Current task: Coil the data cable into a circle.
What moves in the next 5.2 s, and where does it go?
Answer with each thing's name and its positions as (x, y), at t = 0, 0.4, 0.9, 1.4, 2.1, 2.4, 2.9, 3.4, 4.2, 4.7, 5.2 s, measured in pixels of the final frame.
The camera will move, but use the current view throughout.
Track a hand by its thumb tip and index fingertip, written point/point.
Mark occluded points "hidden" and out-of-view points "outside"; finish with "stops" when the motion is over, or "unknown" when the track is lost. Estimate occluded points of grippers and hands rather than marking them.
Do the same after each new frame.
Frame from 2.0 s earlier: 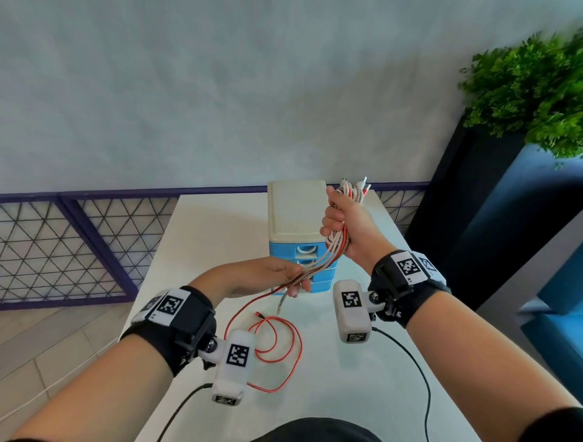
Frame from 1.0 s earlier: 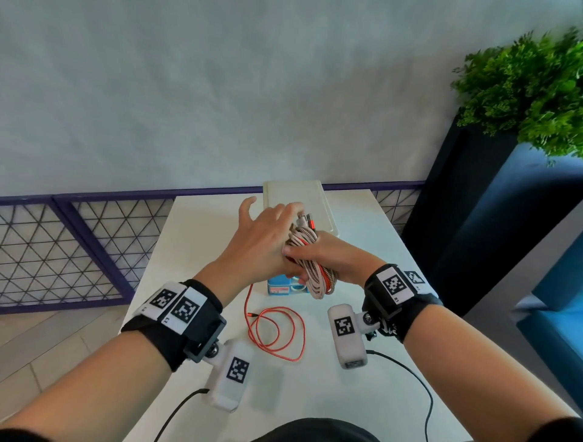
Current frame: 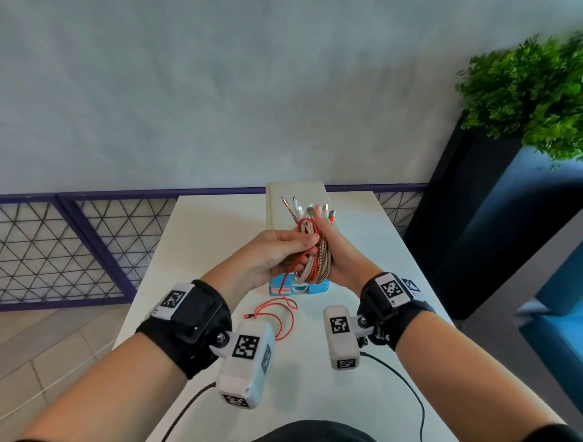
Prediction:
bundle of red and white data cables: (313, 250) (326, 237) (329, 237) (328, 245) (317, 249) (328, 237) (315, 256) (321, 249) (340, 244) (324, 250) (341, 239)
left hand: (318, 240)/(318, 243) (316, 236)/(312, 256) (297, 253)/(298, 251) (286, 226)/(289, 249) (316, 241)/(314, 249) (313, 287)/(329, 297) (298, 253)/(287, 241) (298, 252)/(295, 257) (281, 242)/(292, 252) (325, 249)/(326, 262) (298, 275)/(300, 286)
right hand: (310, 209)/(294, 238) (314, 218)/(314, 222) (311, 219)/(308, 221) (307, 230)/(309, 241) (296, 235)/(299, 241) (320, 220)/(318, 225) (295, 250)/(291, 253) (304, 238)/(301, 244) (317, 222)/(322, 236) (300, 238)/(308, 247) (324, 223)/(324, 224)

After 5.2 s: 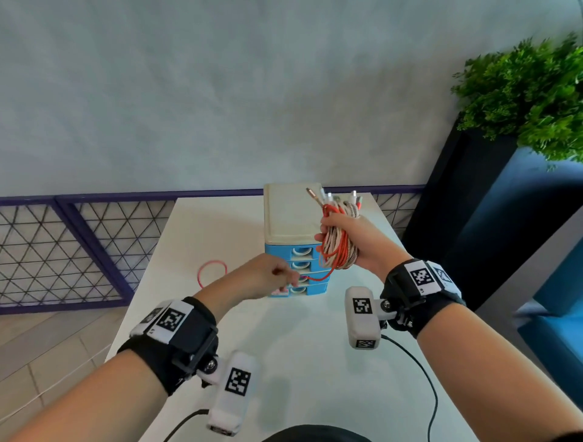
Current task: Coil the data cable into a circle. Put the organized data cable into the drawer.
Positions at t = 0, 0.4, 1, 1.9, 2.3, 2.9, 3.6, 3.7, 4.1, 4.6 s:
bundle of red and white data cables: (338, 239) (320, 256) (332, 242) (334, 228) (309, 247) (310, 248) (315, 277) (317, 279) (292, 250) (301, 268)
left hand: (295, 275)/(297, 286) (305, 249)/(289, 235) (294, 236)/(301, 243) (288, 268)/(291, 280) (286, 222)/(295, 229) (302, 230)/(305, 231) (289, 262)/(306, 221) (292, 250)/(307, 234) (280, 250)/(279, 236) (303, 286)/(302, 267)
right hand: (321, 223)/(320, 224) (296, 248)/(294, 250) (307, 213)/(315, 237) (312, 213)/(312, 216) (288, 231)/(287, 238) (285, 216)/(283, 232) (281, 271)/(283, 267) (282, 277)/(284, 274) (285, 277)/(302, 225) (310, 272)/(305, 258)

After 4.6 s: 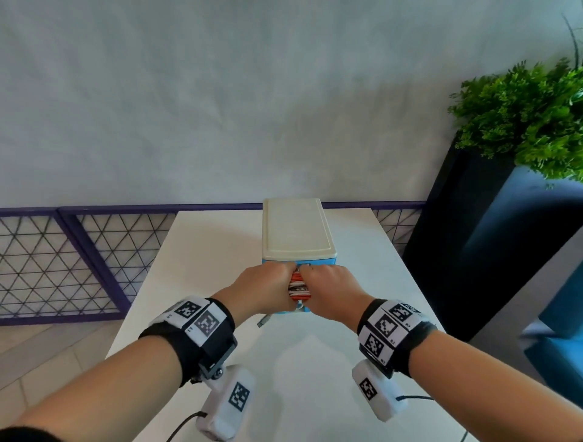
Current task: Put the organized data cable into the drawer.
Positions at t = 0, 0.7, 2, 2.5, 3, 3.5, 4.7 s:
bundle of red and white data cables: (298, 286) (299, 280) (302, 272) (300, 271) (304, 276) (296, 273) (295, 277)
left hand: (299, 305)/(298, 286) (273, 256)/(279, 259) (292, 274)/(302, 266) (291, 275)/(293, 269) (295, 284)/(293, 263) (296, 297)/(286, 253) (293, 313)/(289, 256)
right hand: (307, 291)/(302, 276) (309, 295)/(303, 277) (305, 282)/(311, 275) (290, 278)/(320, 262) (305, 282)/(304, 280) (294, 284)/(306, 271) (305, 275)/(306, 275)

